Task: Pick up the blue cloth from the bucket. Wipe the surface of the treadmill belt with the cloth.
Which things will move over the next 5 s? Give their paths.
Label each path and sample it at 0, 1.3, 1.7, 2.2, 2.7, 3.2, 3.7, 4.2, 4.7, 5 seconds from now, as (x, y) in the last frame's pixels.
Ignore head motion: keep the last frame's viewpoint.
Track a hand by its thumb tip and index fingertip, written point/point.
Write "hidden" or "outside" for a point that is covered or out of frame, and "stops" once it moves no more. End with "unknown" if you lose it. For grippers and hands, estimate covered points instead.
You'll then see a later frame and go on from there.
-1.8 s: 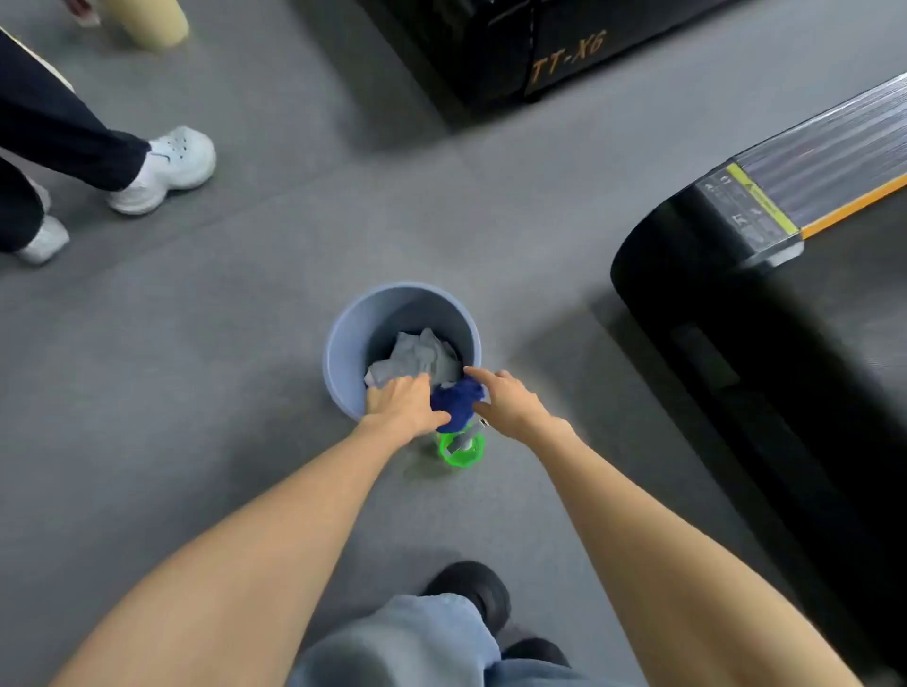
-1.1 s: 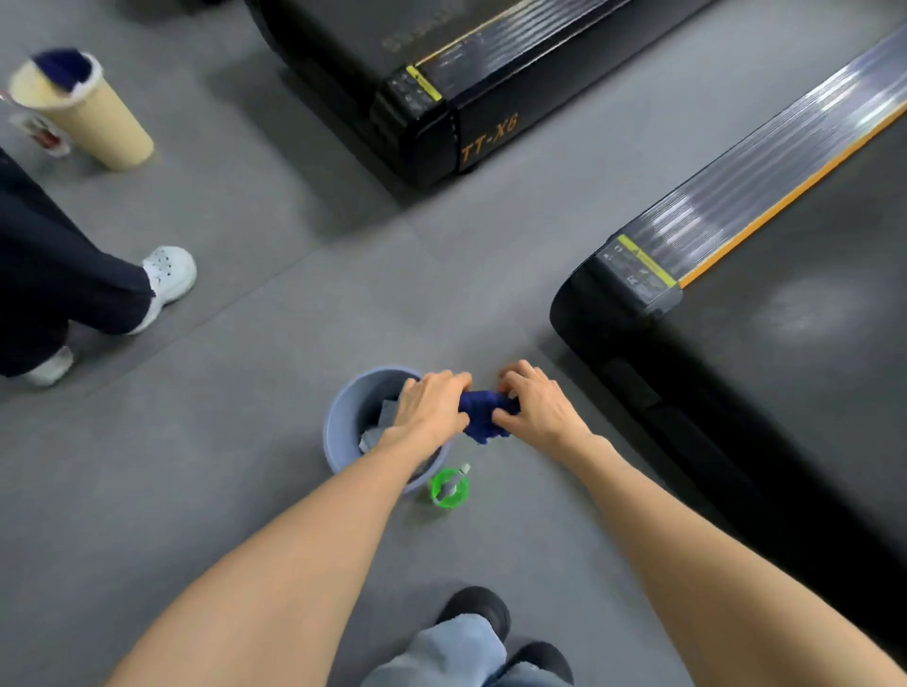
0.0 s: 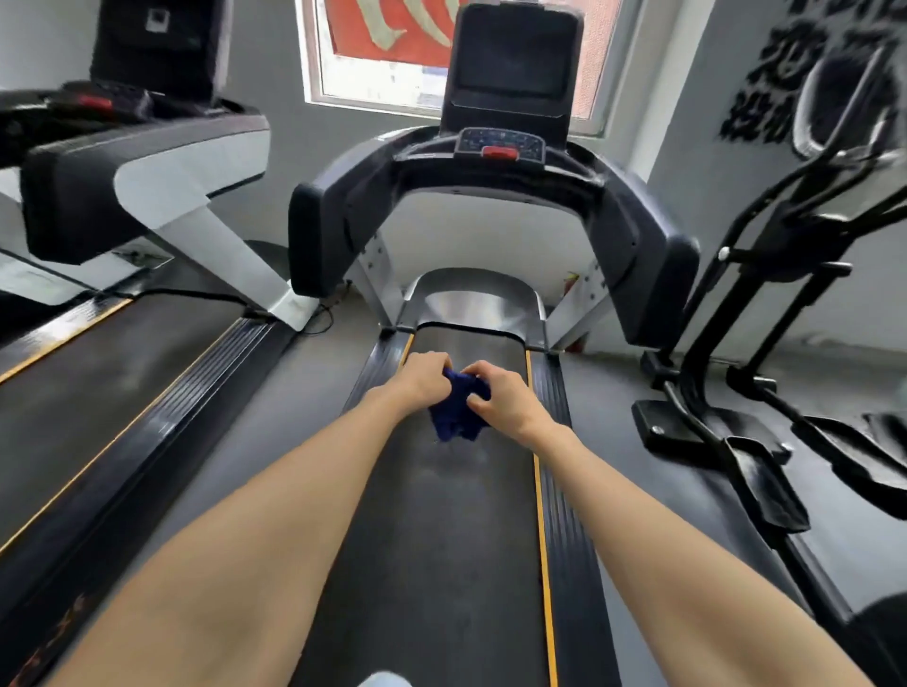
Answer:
blue cloth: (458, 405) (497, 181) (509, 218) (502, 284) (491, 344) (471, 338) (439, 335) (439, 330) (444, 336) (445, 344)
left hand: (436, 378)/(448, 376) (477, 171)/(488, 173) (464, 200)/(470, 207) (460, 283)/(461, 288) (441, 341)/(441, 342) (428, 341)/(426, 338) (428, 349)/(422, 338) stops
right hand: (472, 396)/(461, 376) (502, 181)/(504, 175) (512, 213)/(507, 216) (498, 282)/(502, 287) (496, 344)/(494, 343) (463, 338)/(464, 335) (438, 334)/(437, 332) (441, 333)/(441, 328) (434, 339)/(442, 337) (437, 339)/(447, 333)

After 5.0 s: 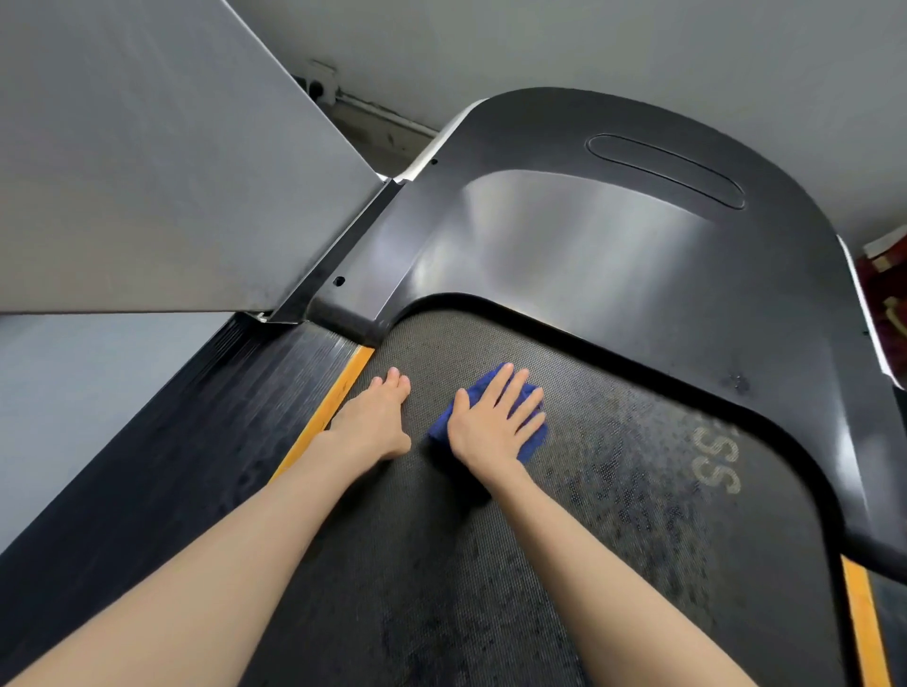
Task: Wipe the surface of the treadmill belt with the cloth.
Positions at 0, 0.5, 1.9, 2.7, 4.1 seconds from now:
blue cloth: (490, 416) (482, 362) (580, 391) (474, 367) (741, 471)
left hand: (398, 434)/(408, 364) (398, 442)/(405, 366) (404, 443)/(406, 369) (402, 450)/(405, 376) (530, 494)/(521, 422)
right hand: (464, 389)/(512, 365) (437, 357)/(448, 322) (560, 398)/(572, 348) (477, 404)/(455, 349) (708, 494)/(732, 438)

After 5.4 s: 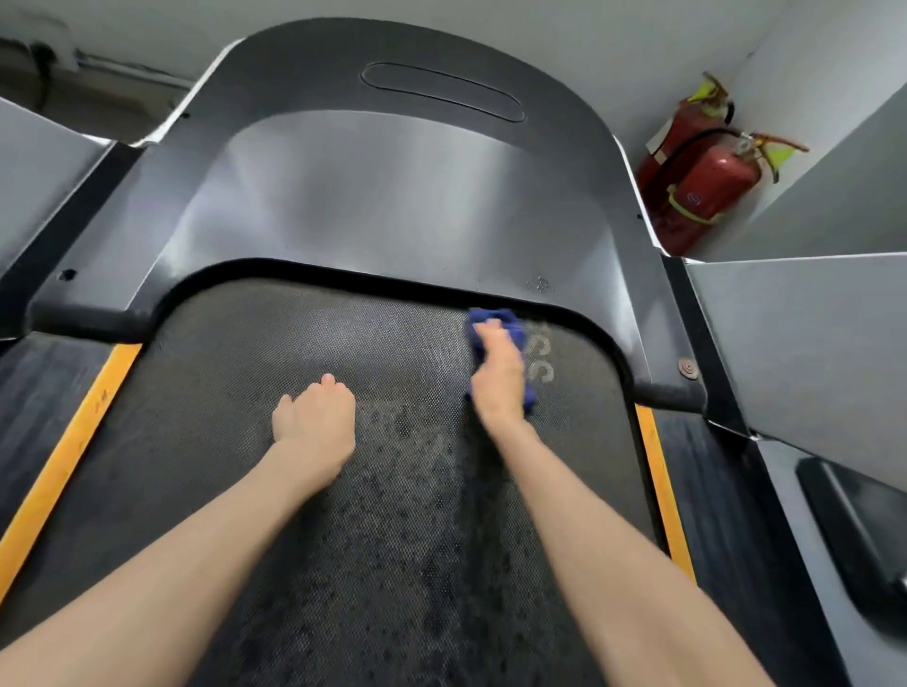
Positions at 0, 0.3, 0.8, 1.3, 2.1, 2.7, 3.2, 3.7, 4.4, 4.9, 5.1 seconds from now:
blue cloth: (500, 354) (595, 375) (590, 379) (567, 362) (523, 398) (469, 441) (489, 457) (556, 446) (525, 481) (496, 464) (583, 392)
left hand: (330, 411)/(336, 398) (335, 412)/(336, 401) (328, 420)/(332, 402) (327, 426)/(335, 402) (338, 455)/(353, 408) (332, 484)/(357, 441) (331, 486)/(357, 441) (333, 489)/(347, 455) (336, 501)/(355, 455) (338, 505)/(355, 458) (333, 506)/(350, 461)
right hand: (485, 375)/(477, 332) (575, 396)/(584, 343) (567, 403)/(576, 352) (550, 389)/(552, 335) (508, 436)/(496, 383) (497, 483)/(453, 431) (498, 495)/(474, 445) (559, 484)/(534, 434) (541, 528)/(498, 478) (523, 510)/(479, 465) (568, 402)/(569, 373)

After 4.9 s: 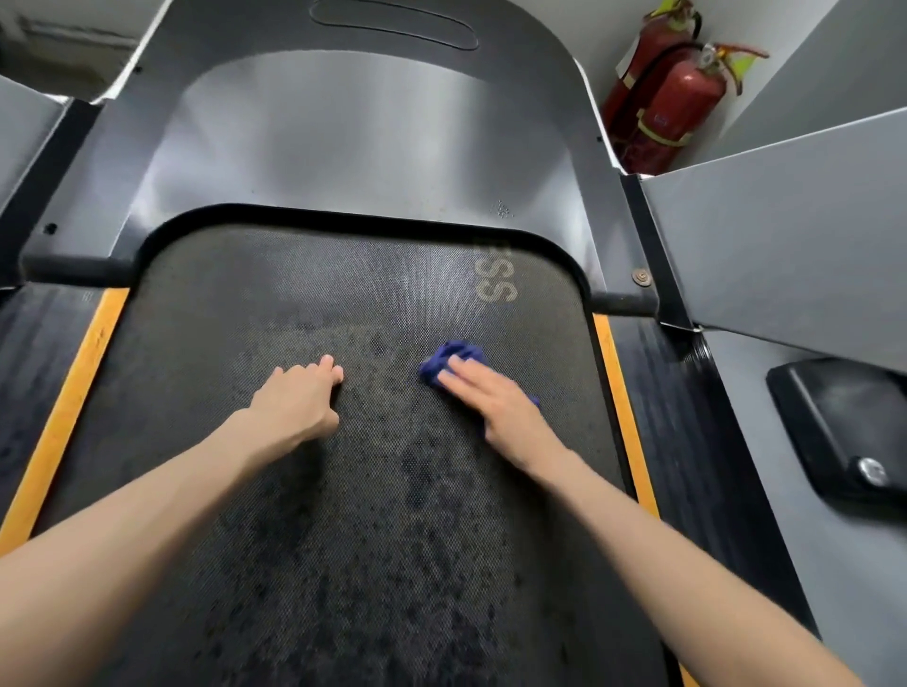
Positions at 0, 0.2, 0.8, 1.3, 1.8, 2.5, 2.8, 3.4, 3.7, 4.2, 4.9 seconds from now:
blue cloth: (465, 373) (545, 307) (410, 346) (398, 353) (417, 375) (528, 348) (515, 402) (566, 372) (558, 351) (569, 358) (524, 371)
left hand: (323, 410)/(336, 375) (317, 411)/(332, 378) (341, 401)/(331, 377) (322, 402)/(335, 368) (331, 410)/(338, 361) (322, 408)/(333, 372) (323, 409)/(334, 369) (322, 414)/(337, 364) (323, 413)/(338, 372) (315, 413)/(335, 402) (304, 447)/(338, 400)
right hand: (491, 409)/(450, 375) (532, 317)/(532, 292) (409, 377)/(394, 335) (394, 381)/(378, 352) (410, 405)/(388, 368) (526, 381)/(512, 336) (536, 428)/(500, 396) (546, 392)/(552, 344) (545, 381)/(549, 328) (548, 377)/(553, 328) (503, 394)/(509, 348)

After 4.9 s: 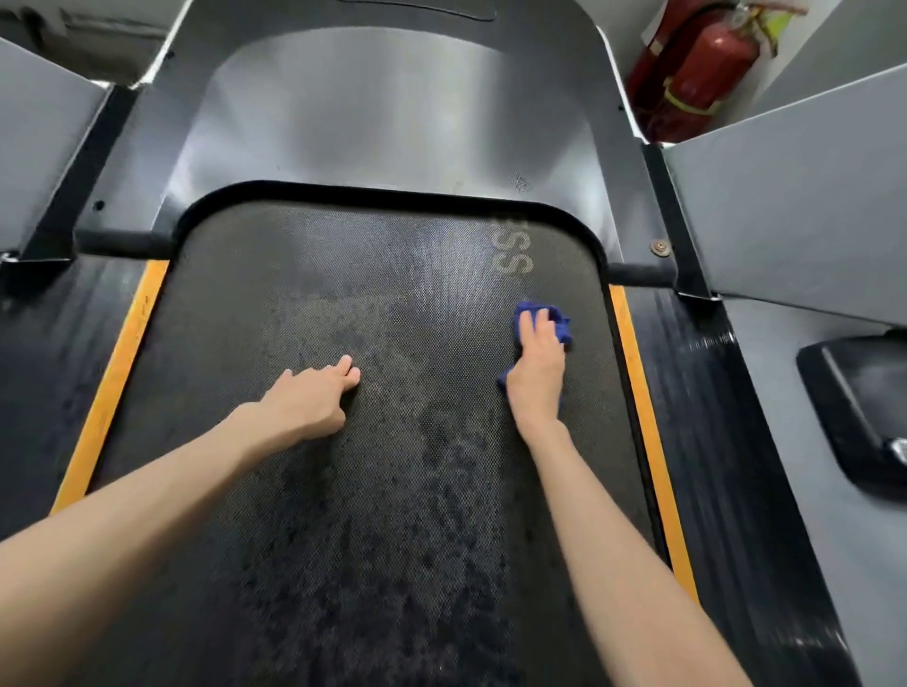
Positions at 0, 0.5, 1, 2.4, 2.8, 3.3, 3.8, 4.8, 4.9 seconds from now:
blue cloth: (539, 340) (524, 360) (535, 361) (556, 381) (481, 325) (428, 295) (359, 295) (251, 331) (308, 267)
left hand: (328, 406)/(360, 365) (319, 411)/(358, 367) (325, 410)/(359, 364) (321, 419)/(353, 374) (285, 403)/(285, 381) (251, 423)/(271, 359) (242, 417)/(271, 358) (222, 451)/(224, 379) (204, 449)/(224, 379)
right hand: (518, 362)/(524, 318) (509, 385)/(508, 335) (506, 389)/(517, 342) (536, 412)/(536, 365) (465, 364)/(465, 313) (413, 329)/(412, 285) (369, 336)/(342, 297) (293, 355)/(231, 330) (327, 304)/(292, 259)

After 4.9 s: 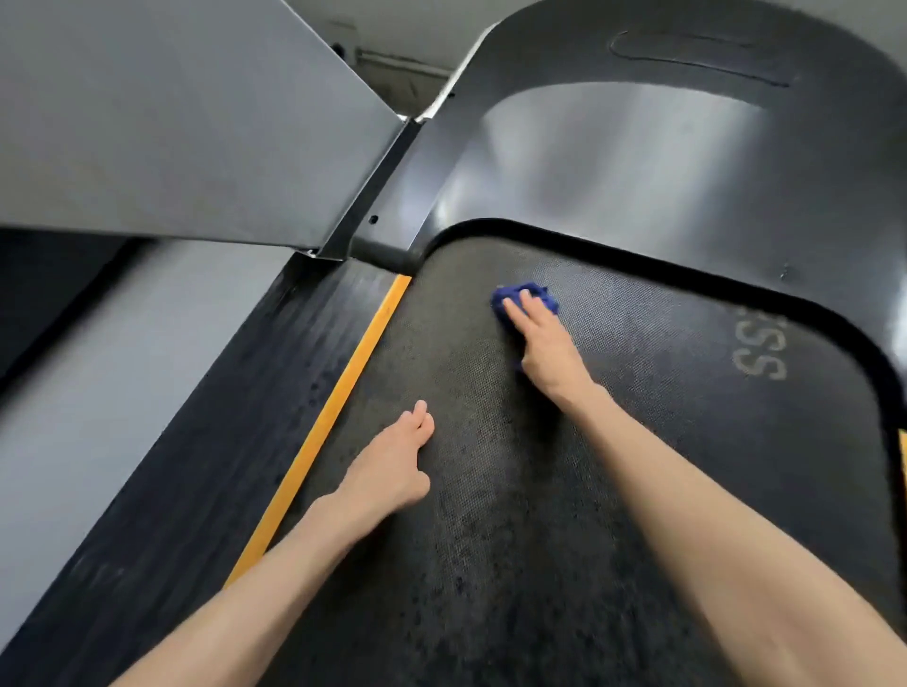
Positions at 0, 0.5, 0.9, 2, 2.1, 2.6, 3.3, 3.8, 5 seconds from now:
blue cloth: (527, 312) (495, 283) (474, 280) (497, 350) (495, 342) (484, 323) (489, 383) (482, 417) (450, 456)
left hand: (406, 467)/(433, 402) (408, 473)/(432, 402) (411, 479)/(431, 402) (499, 341)/(468, 329) (492, 319)/(476, 313) (498, 338)/(488, 311) (483, 391)/(488, 360) (485, 430)/(502, 396) (448, 465)/(475, 431)
right hand: (534, 352)/(514, 300) (486, 314)/(474, 267) (479, 308)/(456, 271) (540, 354)/(548, 310) (540, 353)/(548, 310) (552, 352)/(546, 310) (583, 367)/(591, 323) (593, 393)/(583, 343) (586, 396)/(583, 344)

